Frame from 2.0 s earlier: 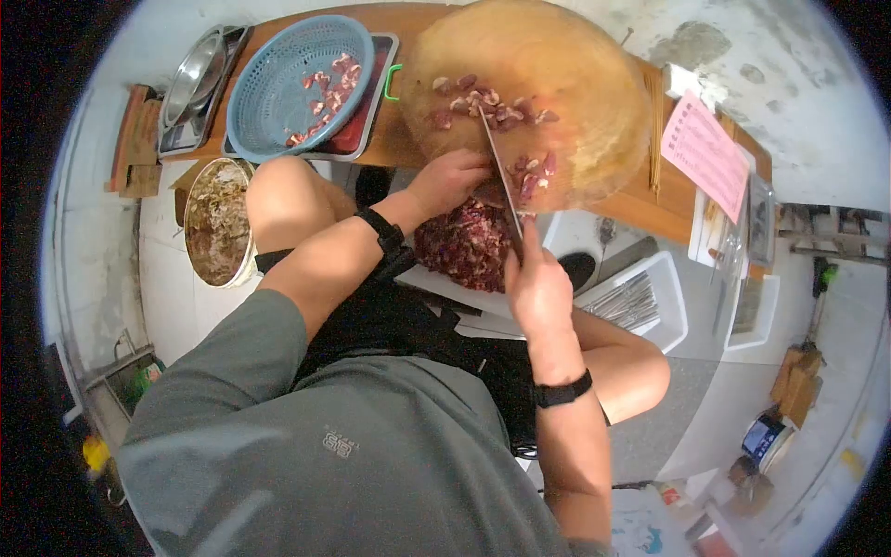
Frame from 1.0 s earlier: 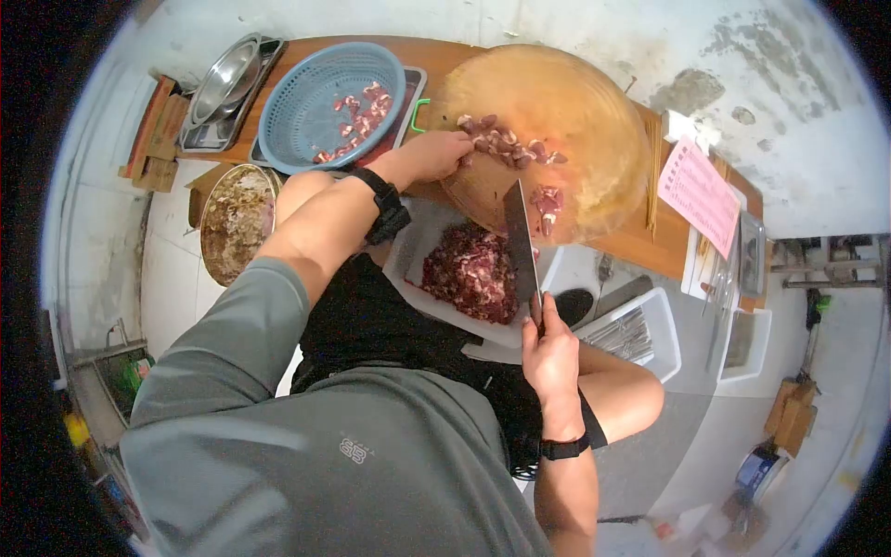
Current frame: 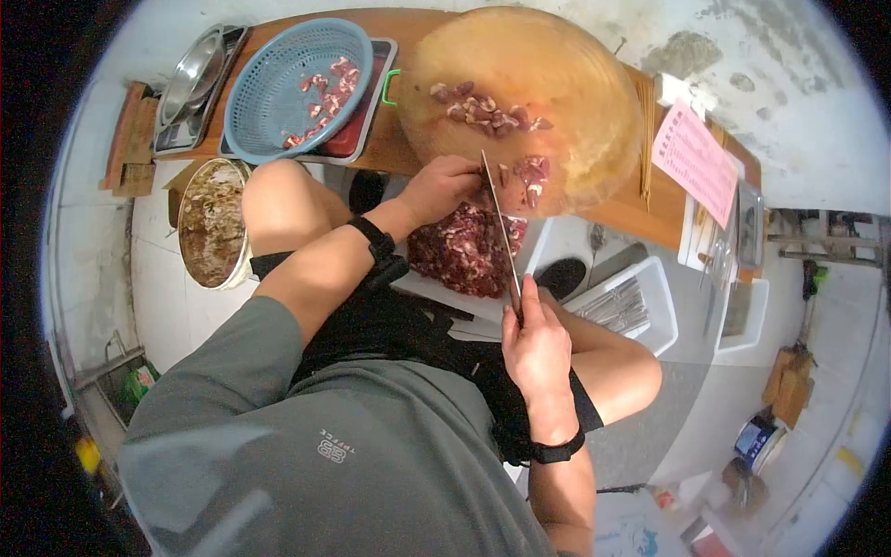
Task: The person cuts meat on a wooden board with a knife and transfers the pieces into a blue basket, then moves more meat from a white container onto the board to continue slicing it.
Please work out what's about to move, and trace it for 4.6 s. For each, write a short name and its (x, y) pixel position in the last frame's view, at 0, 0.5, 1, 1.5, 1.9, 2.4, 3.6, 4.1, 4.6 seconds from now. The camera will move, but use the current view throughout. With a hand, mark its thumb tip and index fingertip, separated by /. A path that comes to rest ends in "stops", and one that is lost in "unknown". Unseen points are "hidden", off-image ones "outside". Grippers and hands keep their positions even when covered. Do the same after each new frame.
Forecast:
steel cleaver: (503, 234) (486, 195) (512, 217) (518, 233) (518, 233) (504, 229) (502, 228) (521, 230) (501, 229)
left hand: (470, 187)/(484, 178) (470, 185)/(479, 179) (461, 157)/(468, 148) (452, 120)/(454, 110) (472, 182)/(484, 172) (469, 183)/(482, 174) (473, 137)/(479, 124) (474, 154)/(480, 144) (465, 180)/(476, 169)
right hand: (510, 311)/(529, 276) (487, 257)/(508, 228) (522, 297)/(542, 268) (523, 298)/(544, 271) (520, 299)/(541, 270) (513, 301)/(531, 267) (513, 300)/(531, 266) (525, 297)/(545, 270) (508, 301)/(528, 267)

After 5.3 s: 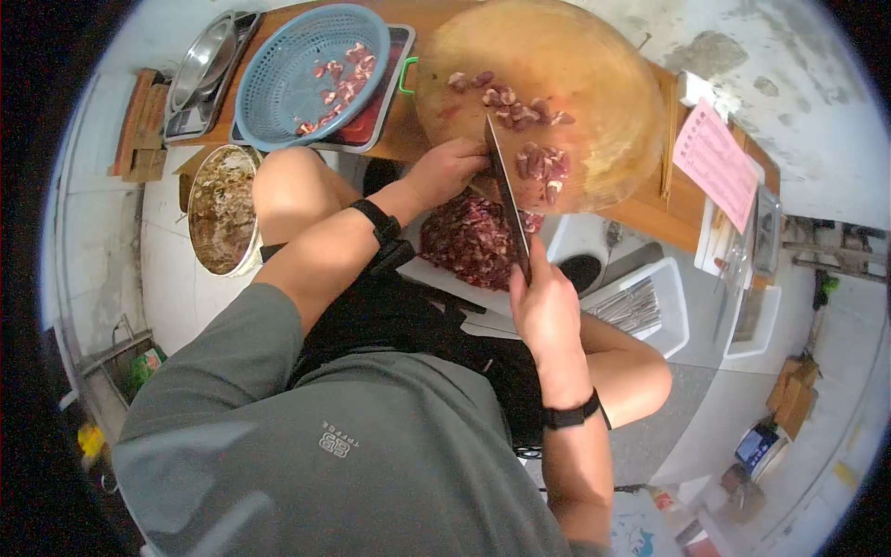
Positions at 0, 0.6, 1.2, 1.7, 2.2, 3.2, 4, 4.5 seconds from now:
steel cleaver: (507, 198) (553, 204) (537, 225) (526, 228) (516, 231) (540, 210) (541, 231) (520, 226)
left hand: (474, 170)/(486, 163) (494, 159)/(509, 149) (494, 132)/(507, 125) (483, 179)/(496, 170) (484, 176)/(499, 167) (497, 161)/(507, 148) (489, 166)/(507, 159) (484, 179)/(496, 169)
right hand: (515, 267)/(534, 235) (544, 277)/(570, 250) (537, 291)/(559, 266) (526, 301)/(548, 271) (512, 307)/(536, 274) (533, 284)/(558, 254) (540, 296)/(559, 273) (524, 301)/(545, 268)

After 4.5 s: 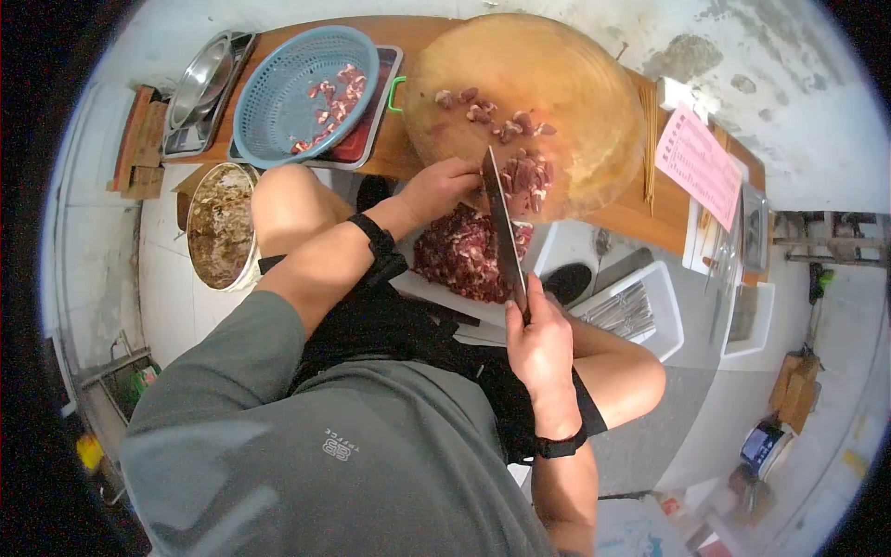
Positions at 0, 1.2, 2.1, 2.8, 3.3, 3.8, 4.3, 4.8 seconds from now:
steel cleaver: (505, 231) (539, 210) (519, 236) (502, 234) (497, 205) (513, 240) (527, 239) (509, 240)
left hand: (471, 190)/(482, 180) (490, 177)/(499, 167) (474, 196)/(482, 185) (472, 192)/(485, 183) (474, 190)/(481, 183) (514, 130)/(510, 120) (486, 178)/(491, 169) (479, 202)/(484, 189)
right hand: (512, 303)/(531, 270) (533, 282)/(557, 255) (521, 304)/(540, 277) (505, 303)/(526, 273) (498, 269)/(520, 242) (524, 309)/(541, 280) (528, 306)/(547, 281) (510, 312)/(534, 282)

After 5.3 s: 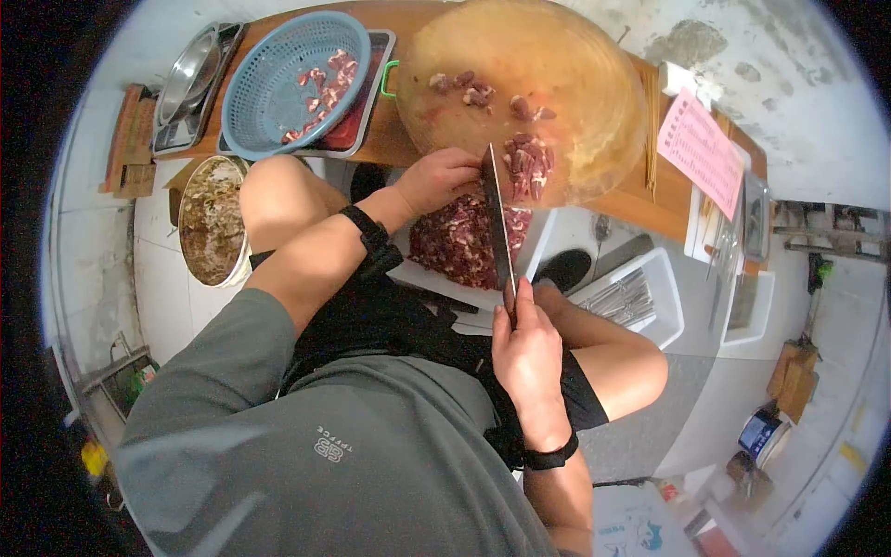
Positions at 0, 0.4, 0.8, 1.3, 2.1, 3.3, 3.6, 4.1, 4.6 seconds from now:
steel cleaver: (500, 233) (490, 184) (501, 205) (565, 197) (534, 264) (526, 237) (509, 231) (504, 230) (496, 191)
left hand: (473, 188)/(484, 176) (466, 185)/(487, 172) (470, 178)/(475, 164) (521, 148)/(530, 128) (476, 175)/(484, 161) (474, 186)/(487, 170) (472, 185)/(482, 176) (470, 180)/(484, 170) (467, 186)/(476, 175)
right hand: (500, 310)/(525, 276) (483, 255)/(508, 223) (502, 273)/(526, 243) (571, 261)/(588, 231) (545, 331)/(558, 301) (531, 309)/(548, 281) (514, 303)/(534, 271) (505, 304)/(526, 272) (495, 261)/(515, 233)

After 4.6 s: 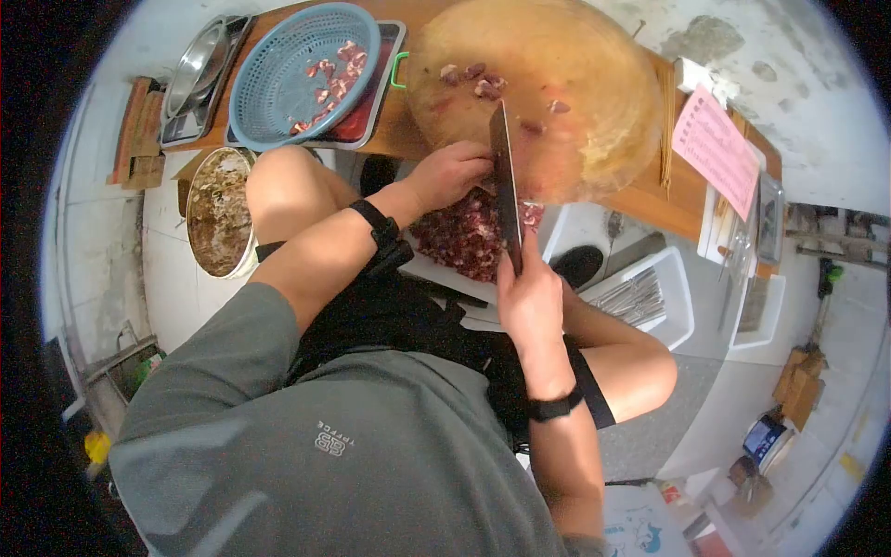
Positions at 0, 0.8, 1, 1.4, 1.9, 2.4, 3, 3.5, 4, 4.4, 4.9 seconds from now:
steel cleaver: (507, 185) (579, 198) (552, 219) (555, 221) (522, 221) (513, 215) (555, 176) (579, 218) (545, 227) (524, 219) (517, 216)
left hand: (477, 179)/(486, 168) (514, 144)/(520, 139) (535, 127)/(540, 117) (503, 150)/(513, 142) (483, 177)/(492, 171) (479, 176)/(488, 169) (489, 175)/(497, 165) (561, 103)/(559, 101) (514, 146)/(520, 132) (487, 168)/(496, 159) (491, 169)/(498, 161)
right hand: (504, 257)/(526, 228) (567, 258)/(573, 237) (552, 290)/(562, 269) (547, 286)/(565, 262) (526, 298)/(546, 267) (514, 287)/(537, 258) (543, 241)/(567, 217) (568, 289)/(583, 271) (543, 292)/(563, 267) (526, 291)/(548, 264) (516, 289)/(540, 260)

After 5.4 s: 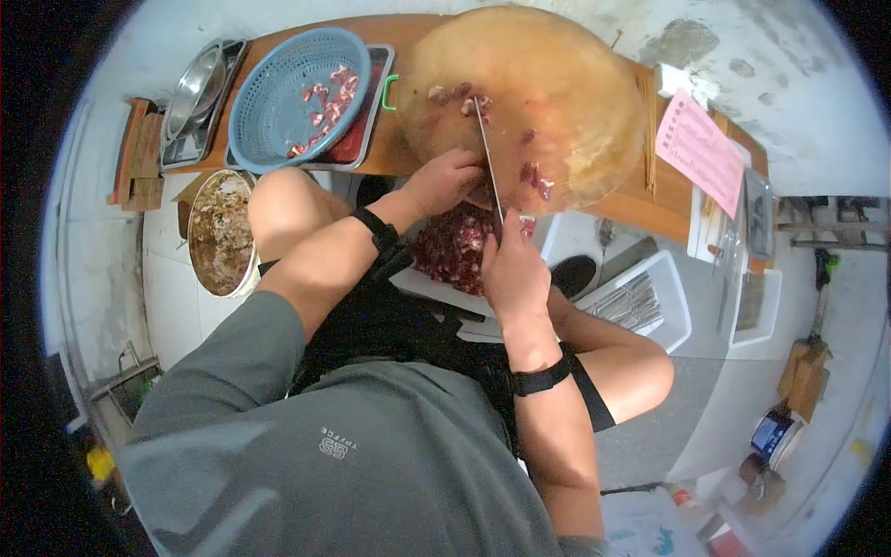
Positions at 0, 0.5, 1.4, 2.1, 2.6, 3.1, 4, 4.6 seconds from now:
steel cleaver: (490, 170) (563, 217) (533, 223) (535, 260) (529, 248) (530, 229) (508, 212) (493, 169)
small bunch of meat slices: (536, 180) (536, 180) (510, 186) hidden hidden hidden hidden hidden
left hand: (475, 180)/(480, 174) (502, 158)/(505, 149) (511, 190)/(509, 178) (470, 169)/(478, 155) (475, 120)/(482, 110) (479, 181)/(491, 172) stops
right hand: (488, 235)/(513, 210) (567, 261)/(559, 260) (541, 274)/(540, 260) (551, 329)/(567, 302) (538, 316)/(554, 295) (535, 301)/(555, 265) (517, 290)/(534, 250) (501, 249)/(516, 211)

